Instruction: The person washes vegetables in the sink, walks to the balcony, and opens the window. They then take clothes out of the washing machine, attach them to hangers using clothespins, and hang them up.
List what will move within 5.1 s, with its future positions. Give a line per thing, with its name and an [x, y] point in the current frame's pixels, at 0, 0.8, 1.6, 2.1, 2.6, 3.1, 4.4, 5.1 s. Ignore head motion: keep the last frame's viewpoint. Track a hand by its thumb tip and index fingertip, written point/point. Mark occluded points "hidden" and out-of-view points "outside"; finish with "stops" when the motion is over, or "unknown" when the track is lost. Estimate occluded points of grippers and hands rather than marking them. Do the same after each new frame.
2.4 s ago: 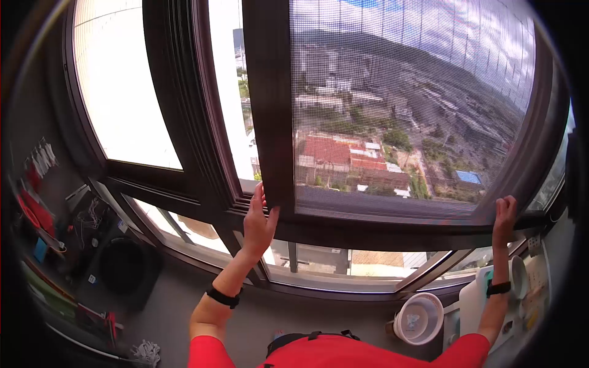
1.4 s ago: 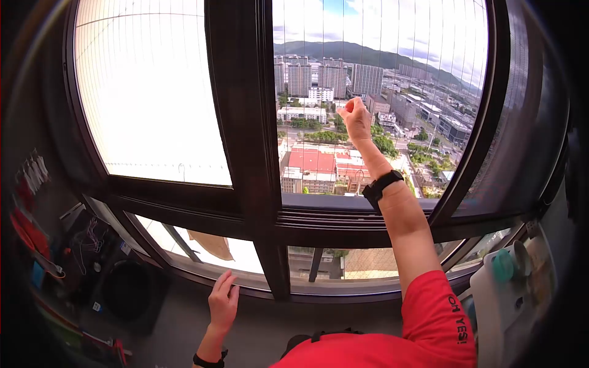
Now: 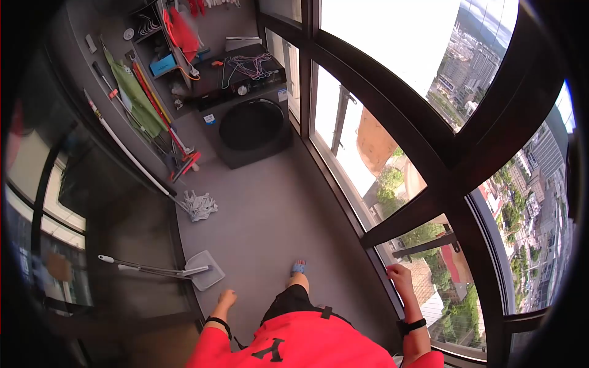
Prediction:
round washing machine door: [251, 125] [251, 125] [249, 125] [250, 123] [237, 161] [210, 167] stops
left hand: [236, 296]/[234, 291] [200, 256]/[199, 256] [229, 212]/[226, 216] [228, 214]/[227, 217] [220, 140]/[214, 145] [191, 139]/[186, 140] [194, 139]/[190, 140] [195, 139]/[191, 140]
right hand: [388, 273]/[388, 267] [277, 102]/[266, 107] [267, 105]/[273, 102] [267, 105]/[273, 104] [283, 152]/[285, 152] [250, 116]/[253, 112] [256, 117]/[258, 111] [252, 122]/[251, 116]

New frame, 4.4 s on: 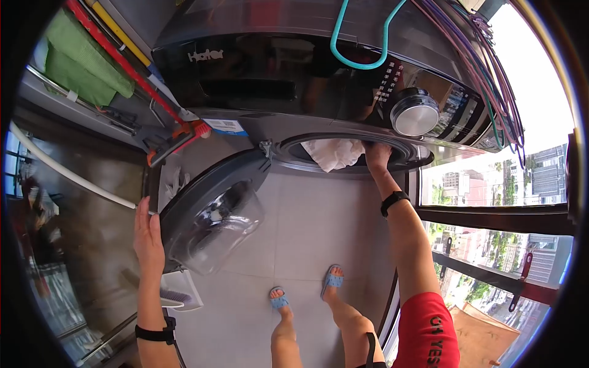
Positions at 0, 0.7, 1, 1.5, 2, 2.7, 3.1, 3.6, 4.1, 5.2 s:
navy shirt with orange collar: hidden [373, 192] [365, 208] [324, 331] hidden hidden hidden hidden hidden hidden
left hand: [152, 216]/[146, 199] [155, 220]/[148, 202] [195, 254]/[177, 233] [312, 288]/[354, 263] unknown
right hand: [363, 139]/[376, 129] [363, 217]/[370, 184] [365, 244]/[374, 210] outside unknown

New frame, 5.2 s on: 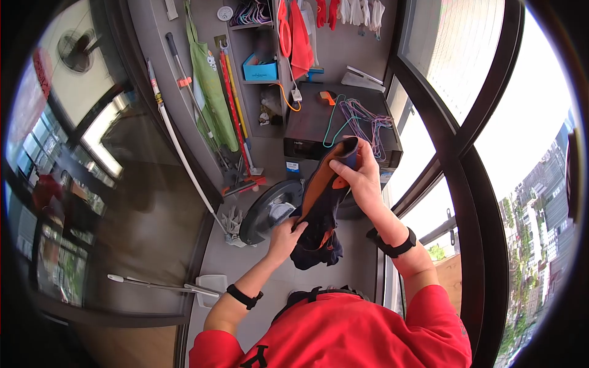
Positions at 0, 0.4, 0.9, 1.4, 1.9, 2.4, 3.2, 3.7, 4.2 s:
navy shirt with orange collar: [320, 210] [302, 220] [310, 229] [294, 245] [283, 209] [290, 193] [242, 235] [151, 270] [205, 267]
teal wire hanger: [336, 121] [336, 121] [336, 121] [336, 121] [339, 113] [346, 106] [371, 135] [187, 163] [182, 251]
left hand: [304, 224]/[297, 216] [242, 202]/[246, 196] [239, 226]/[240, 218] [247, 239]/[249, 239] [257, 208]/[253, 213] [250, 191]/[245, 202] [227, 183]/[228, 185] [72, 160]/[105, 169] [127, 210]/[134, 213]
right hand: [335, 162]/[346, 142] [371, 176]/[366, 169] [347, 198]/[347, 195] [332, 202]/[327, 200] [341, 126]/[348, 125] [344, 114]/[344, 112] [416, 159]/[405, 152] [285, 177]/[274, 179] [252, 240]/[253, 237]

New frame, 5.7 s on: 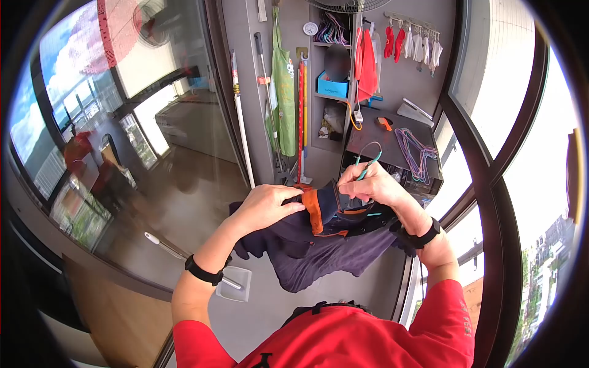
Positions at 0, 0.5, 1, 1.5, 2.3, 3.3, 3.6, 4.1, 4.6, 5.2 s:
navy shirt with orange collar: [322, 237] [330, 228] [294, 211] [325, 199] [349, 229] [385, 238] [412, 239] [404, 234] [382, 221] [405, 322]
teal wire hanger: [361, 189] [356, 206] [310, 178] [283, 165] [367, 192] [397, 218] [420, 219] [437, 225] [433, 227] [399, 300]
left hand: [299, 208]/[298, 197] [299, 200]/[296, 194] [255, 180]/[253, 176] [231, 174]/[231, 171] [341, 212]/[313, 183] [374, 195]/[374, 194] [384, 197]/[387, 172] [350, 206]/[351, 199] [329, 193]/[331, 182] [392, 304]/[398, 297]
right hand: [346, 190]/[343, 190] [383, 205]/[389, 204] [395, 179]/[382, 170] [428, 159]/[429, 160] [372, 124]/[366, 149] [419, 173]/[405, 189] [443, 181]/[430, 197] [460, 194]/[450, 208] [461, 204]/[446, 211] [419, 301]/[409, 298]

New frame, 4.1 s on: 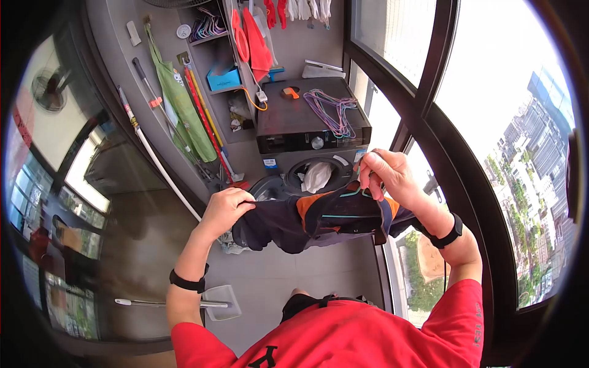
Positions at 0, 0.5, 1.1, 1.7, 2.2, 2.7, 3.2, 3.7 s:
navy shirt with orange collar: [318, 221] [284, 217] [358, 316] outside hidden hidden hidden hidden
teal wire hanger: [352, 201] [346, 204] [338, 297] outside hidden hidden hidden hidden
left hand: [252, 208]/[251, 199] [227, 203]/[223, 191] [336, 299]/[339, 291] outside unknown
right hand: [368, 153]/[363, 173] [373, 165]/[359, 179] [357, 299]/[347, 295] unknown

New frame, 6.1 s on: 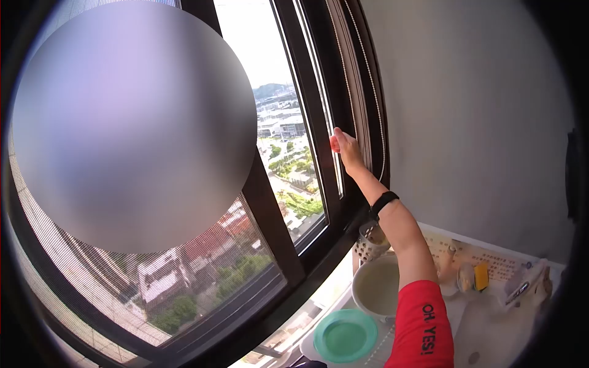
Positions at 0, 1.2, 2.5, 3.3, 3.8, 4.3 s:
sliding glass window pane: hidden hidden [210, 234] [130, 332] stops

